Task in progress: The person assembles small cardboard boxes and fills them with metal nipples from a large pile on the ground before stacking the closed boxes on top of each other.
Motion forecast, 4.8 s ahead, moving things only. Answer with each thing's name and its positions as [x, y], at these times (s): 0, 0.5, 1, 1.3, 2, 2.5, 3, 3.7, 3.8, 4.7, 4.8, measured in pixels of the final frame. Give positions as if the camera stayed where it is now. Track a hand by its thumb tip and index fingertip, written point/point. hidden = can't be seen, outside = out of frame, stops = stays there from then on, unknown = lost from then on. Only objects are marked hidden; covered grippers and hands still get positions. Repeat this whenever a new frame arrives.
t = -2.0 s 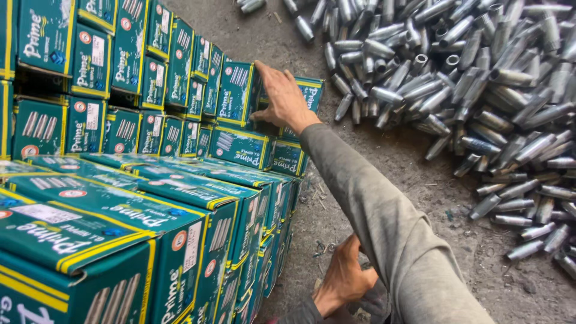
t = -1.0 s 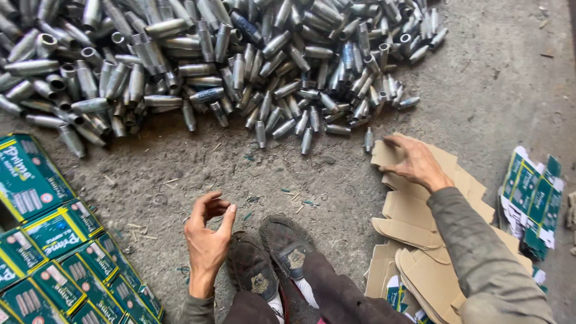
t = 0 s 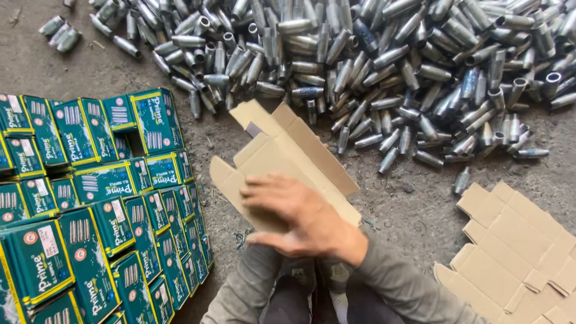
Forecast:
green Prime cardboard box: [284, 167] [227, 167] [252, 173] [287, 160] [294, 214] [291, 217] [279, 181] [302, 189] [305, 189] [301, 196] [301, 196]
left hand: [311, 158]/[315, 131] [269, 151]/[288, 139] [245, 153]/[277, 143] [264, 164]/[303, 164] [296, 180]/[311, 195] [295, 181]/[317, 175] [227, 152]/[283, 146] [284, 205]/[274, 161] [286, 208]/[277, 163] [265, 186]/[259, 174] [273, 186]/[266, 174]
right hand: [250, 242]/[240, 206] [280, 210]/[295, 172] [316, 205]/[312, 167] [301, 184]/[303, 184] [299, 186]/[298, 155] [314, 198]/[316, 191] [305, 167]/[313, 128] [322, 202]/[325, 155] [325, 203]/[328, 157] [450, 59]/outside [438, 63]/[475, 0]

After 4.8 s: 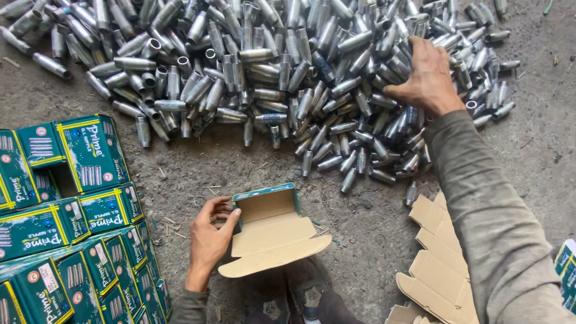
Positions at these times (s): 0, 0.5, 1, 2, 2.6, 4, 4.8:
green Prime cardboard box: [268, 220] [280, 215] [282, 212] [278, 219] [277, 219] [278, 217] [273, 219]
handful of metal nipples: [419, 70] [397, 73] [322, 160] [270, 205] [268, 207] [259, 207] [259, 207]
metal nipple: hidden hidden hidden hidden [318, 140] [323, 140] [287, 201]
left hand: [238, 212]/[229, 199] [248, 207]/[242, 202] [248, 208]/[244, 192] [248, 206]/[246, 193] [251, 211]/[246, 197] [244, 215]/[236, 199] [244, 213]/[237, 199]
right hand: [384, 89]/[409, 38] [380, 78]/[391, 51] [312, 150]/[317, 143] [273, 203]/[290, 189] [292, 202]/[296, 188] [309, 140]/[323, 136] [275, 213]/[283, 199]

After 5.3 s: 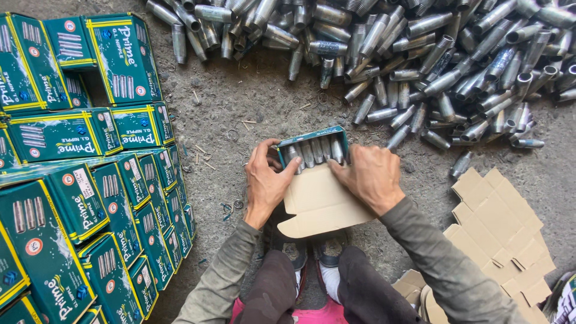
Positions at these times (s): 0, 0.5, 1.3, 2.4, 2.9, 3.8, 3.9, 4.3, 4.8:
handful of metal nipples: [374, 112] [374, 112] [372, 113] [338, 159] [304, 157] [305, 152] [304, 152] [305, 151] [297, 151]
handful of metal nipples: hidden hidden hidden hidden [428, 56] [425, 41] [422, 43] [372, 126] [341, 152]
left hand: [298, 160]/[277, 141] [289, 161]/[278, 142] [293, 161]/[278, 141] [294, 160]/[278, 141] [312, 153]/[283, 136] [318, 157]/[289, 138] [318, 156]/[290, 139] [319, 161]/[290, 139] [272, 157]/[269, 143]
right hand: [334, 162]/[355, 166] [341, 162]/[355, 163] [366, 122]/[360, 115] [325, 167]/[324, 151] [325, 159]/[319, 146] [400, 51]/[429, 22] [403, 55]/[428, 23] [353, 140]/[366, 124] [353, 153]/[359, 140]

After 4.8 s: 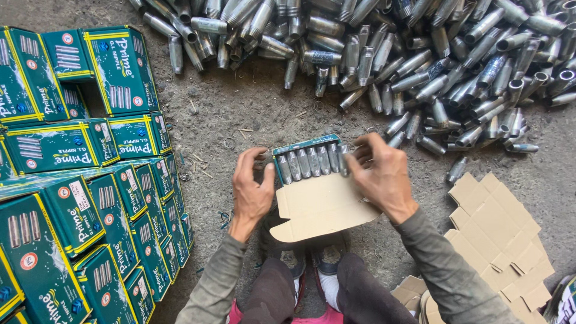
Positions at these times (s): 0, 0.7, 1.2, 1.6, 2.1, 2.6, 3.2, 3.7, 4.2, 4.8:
green Prime cardboard box: [312, 173] [302, 163] [302, 162] [299, 144] [300, 145] [300, 148] [308, 154] stops
handful of metal nipples: [337, 158] [320, 151] [320, 151] hidden hidden hidden hidden hidden hidden hidden
left hand: [269, 164]/[265, 150] [293, 186]/[277, 143] [281, 186]/[274, 173] [272, 143]/[258, 139] [270, 138]/[257, 135] [273, 159]/[257, 142] [283, 174]/[286, 163] [280, 178]/[281, 161] [277, 176]/[268, 151] [273, 178]/[281, 167]
right hand: [349, 159]/[354, 146] [328, 170]/[326, 134] [333, 175]/[333, 162] [330, 135]/[340, 125] [326, 137]/[338, 131] [328, 150]/[338, 136] [335, 164]/[332, 149] [335, 167]/[332, 153] [333, 171]/[333, 155] [329, 169]/[332, 157]

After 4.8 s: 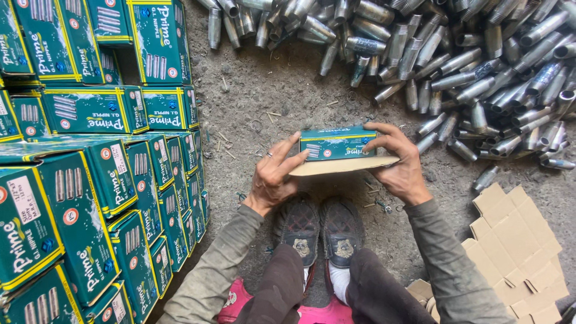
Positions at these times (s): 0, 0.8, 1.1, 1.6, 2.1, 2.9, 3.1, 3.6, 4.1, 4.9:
green Prime cardboard box: [338, 148] [338, 144] [341, 144] [340, 145] [338, 145] [339, 144] [340, 143] [320, 129] [121, 13] [121, 19]
left hand: [297, 165]/[308, 155] [315, 161]/[312, 155] [314, 153]/[290, 137] [315, 169]/[304, 126] [309, 165]/[304, 130] [309, 140]/[309, 132] [311, 135]/[308, 129] [308, 160]/[294, 138] [298, 183]/[278, 158] [294, 193]/[281, 171]
right hand: [356, 163]/[362, 150] [361, 158]/[365, 150] [364, 145]/[397, 129] [377, 164]/[379, 129] [378, 164]/[374, 135] [372, 131]/[374, 129] [372, 128]/[378, 128] [298, 145]/[306, 141] [154, 54]/outside [154, 59]/outside

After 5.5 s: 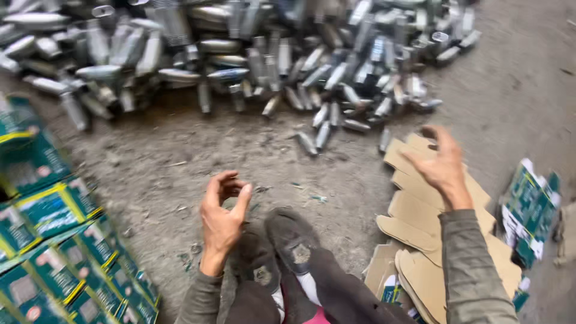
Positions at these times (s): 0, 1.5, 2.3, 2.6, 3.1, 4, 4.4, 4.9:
green Prime cardboard box: [428, 193] [142, 167] [195, 161] [214, 160] [226, 210] [219, 188] [250, 184] [256, 182]
left hand: [249, 188]/[236, 172] [174, 140]/[190, 118] [173, 164]/[180, 143] [174, 172]/[179, 150] [179, 177]/[182, 152] [193, 161]/[190, 126] [226, 167]/[209, 157] [219, 168]/[211, 167]
right hand: [400, 154]/[421, 127] [234, 178]/[259, 113] [245, 168]/[234, 163] [234, 174]/[236, 163] [233, 147]/[216, 148] [225, 152]/[211, 118] [259, 154]/[248, 147] [236, 73]/[283, 25]

